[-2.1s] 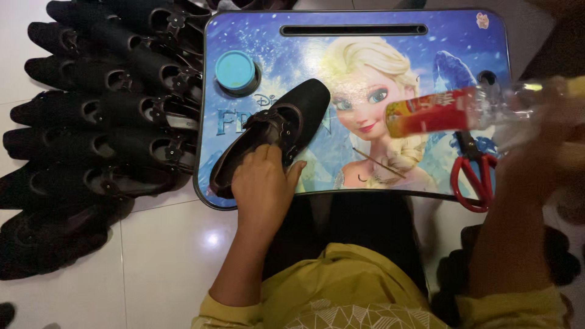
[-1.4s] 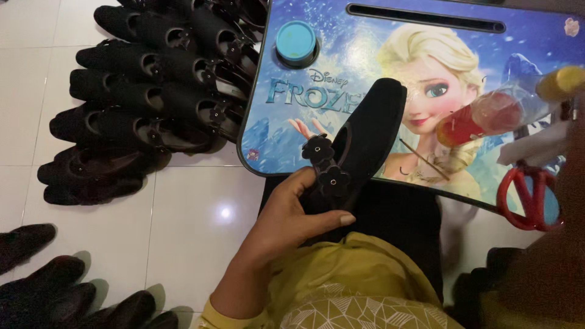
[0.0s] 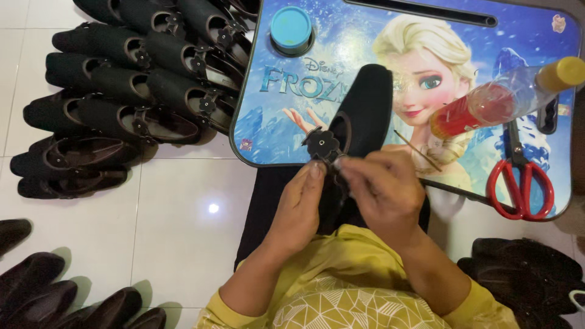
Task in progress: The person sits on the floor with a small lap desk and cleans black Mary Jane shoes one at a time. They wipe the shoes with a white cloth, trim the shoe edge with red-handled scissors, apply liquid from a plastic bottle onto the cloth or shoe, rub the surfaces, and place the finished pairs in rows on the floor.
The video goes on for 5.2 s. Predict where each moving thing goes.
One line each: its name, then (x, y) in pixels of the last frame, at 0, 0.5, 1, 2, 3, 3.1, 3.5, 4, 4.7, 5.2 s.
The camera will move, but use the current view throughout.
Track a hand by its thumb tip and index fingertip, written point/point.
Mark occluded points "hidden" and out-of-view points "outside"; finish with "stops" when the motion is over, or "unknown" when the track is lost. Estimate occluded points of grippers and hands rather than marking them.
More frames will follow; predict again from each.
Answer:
white cloth: (339, 163) (357, 196) (354, 211) (338, 182) (349, 133) (360, 149) (369, 171) (374, 193) (345, 189) (341, 194)
black Mary Jane shoe with flower strap: (349, 146) (349, 146) (340, 133) (317, 132) (323, 147) (326, 149) (344, 165) (337, 168) (343, 169) (349, 170)
left hand: (314, 168)/(331, 181) (315, 166)/(329, 179) (339, 180)/(330, 179) (314, 160)/(315, 132) (245, 164)/(260, 168) (260, 172)/(289, 179) (312, 205)/(330, 186) (298, 204)/(330, 196) (310, 215)/(325, 195) (333, 224)/(336, 192)
right hand: (346, 175)/(347, 165) (368, 180)/(368, 173) (364, 190)/(364, 182) (342, 186)/(340, 179) (355, 135)/(357, 127) (364, 132)/(367, 125) (339, 218)/(342, 177) (383, 215)/(399, 194) (363, 228)/(363, 195) (345, 176)/(345, 172)

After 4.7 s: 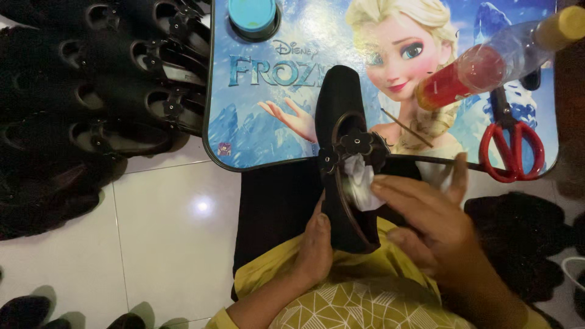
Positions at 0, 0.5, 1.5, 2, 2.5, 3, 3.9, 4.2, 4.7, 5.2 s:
white cloth: (360, 183) (354, 188) (344, 196) (330, 175) (378, 185) (433, 197) (439, 178) (452, 134) (437, 178) (443, 174)
black Mary Jane shoe with flower strap: (347, 157) (352, 157) (343, 153) (338, 144) (349, 139) (348, 138) (353, 146) (356, 176) (368, 201) (337, 184)
left hand: (320, 214)/(330, 186) (346, 218)/(342, 183) (292, 199)/(325, 182) (275, 183)/(323, 174) (278, 176)/(323, 173) (286, 186)/(318, 168) (331, 215)/(320, 170) (319, 227)/(325, 188) (318, 223)/(332, 191) (302, 199)/(330, 190)
right hand: (387, 224)/(380, 187) (349, 164)/(347, 159) (346, 236)/(336, 217) (336, 170)/(332, 161) (335, 219)/(335, 215) (440, 207)/(439, 196) (433, 171)/(440, 161) (466, 132)/(464, 118) (436, 174)/(430, 159) (451, 150)/(445, 129)

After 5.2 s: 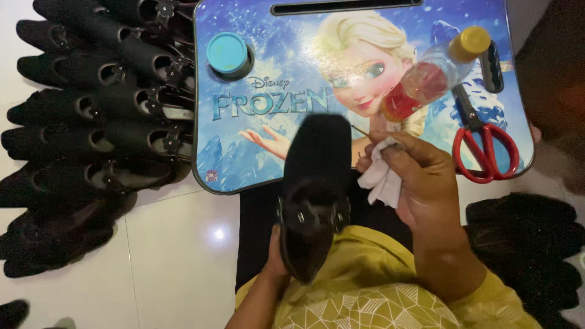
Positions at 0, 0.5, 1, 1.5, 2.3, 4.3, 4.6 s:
white cloth: (382, 175) (334, 230) (365, 282) outside outside outside (362, 264)
black Mary Jane shoe with flower strap: (314, 196) (305, 155) (267, 182) outside outside hidden hidden
left hand: (281, 213)/(309, 203) (279, 197)/(319, 175) (322, 260)/(327, 239) (370, 315)/(394, 299) (399, 203)/(395, 186) (272, 235)/(267, 218) outside
right hand: (385, 153)/(377, 136) (336, 225)/(338, 224) (373, 295)/(370, 289) outside outside outside (354, 253)/(350, 252)

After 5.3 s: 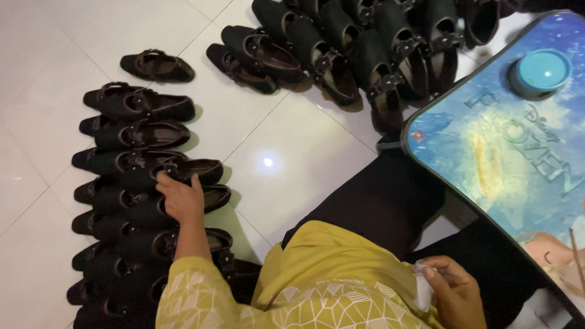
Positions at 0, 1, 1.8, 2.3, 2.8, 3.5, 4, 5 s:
white cloth: (422, 285) (472, 311) outside outside outside outside outside (572, 219)
black Mary Jane shoe with flower strap: (146, 165) (550, 168) (566, 177) (566, 177) (566, 177) (551, 191) (572, 187) (531, 208)
black Mary Jane shoe with flower strap: (146, 195) (526, 109) (564, 118) (554, 113) stops
left hand: (195, 168)/(151, 165) (542, 147)/(581, 123) (495, 154)/(538, 116) (492, 136)/(513, 108) (498, 211)/(523, 159) (488, 223)/(514, 188) (571, 201)/(562, 183) (538, 209)/(534, 179)
right hand: (427, 269)/(420, 264) (472, 305)/(471, 296) outside outside outside outside outside (568, 229)/outside

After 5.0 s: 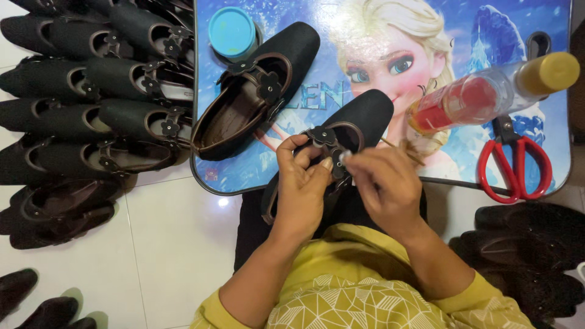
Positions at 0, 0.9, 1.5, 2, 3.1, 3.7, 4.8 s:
white cloth: (346, 159) (382, 165) (346, 176) (339, 158) (337, 162) (364, 182) (362, 181)
left hand: (328, 162)/(307, 136) (330, 160)/(313, 136) (331, 162)/(314, 139) (329, 161)/(313, 140) (329, 159)/(315, 139) (338, 166)/(317, 134) (329, 157)/(307, 116)
right hand: (353, 166)/(352, 158) (386, 152)/(389, 147) (357, 169)/(360, 162) (344, 158)/(350, 153) (345, 156)/(350, 153) (368, 165)/(373, 160) (363, 175)/(358, 166)

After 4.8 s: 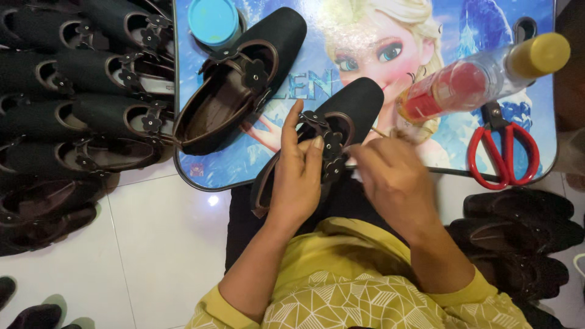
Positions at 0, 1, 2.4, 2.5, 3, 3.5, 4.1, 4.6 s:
white cloth: (354, 167) (308, 218) (307, 231) (283, 251) (330, 212) (353, 194) (372, 194) hidden
black Mary Jane shoe with flower strap: (320, 144) (309, 147) (306, 160) (311, 160) (352, 158) (355, 152) (353, 155) (356, 163)
left hand: (319, 144)/(295, 102) (293, 210)/(257, 173) (247, 218)/(264, 180) (242, 215)/(270, 180) (315, 202)/(346, 199) (317, 201)/(344, 196) (318, 206)/(343, 196) (307, 231)/(320, 186)
right hand: (354, 162)/(349, 151) (319, 185)/(318, 181) (303, 238)/(300, 234) (301, 254)/(298, 249) (334, 260)/(341, 204) (313, 255)/(329, 193) (332, 228)/(337, 193) (358, 216)/(358, 208)

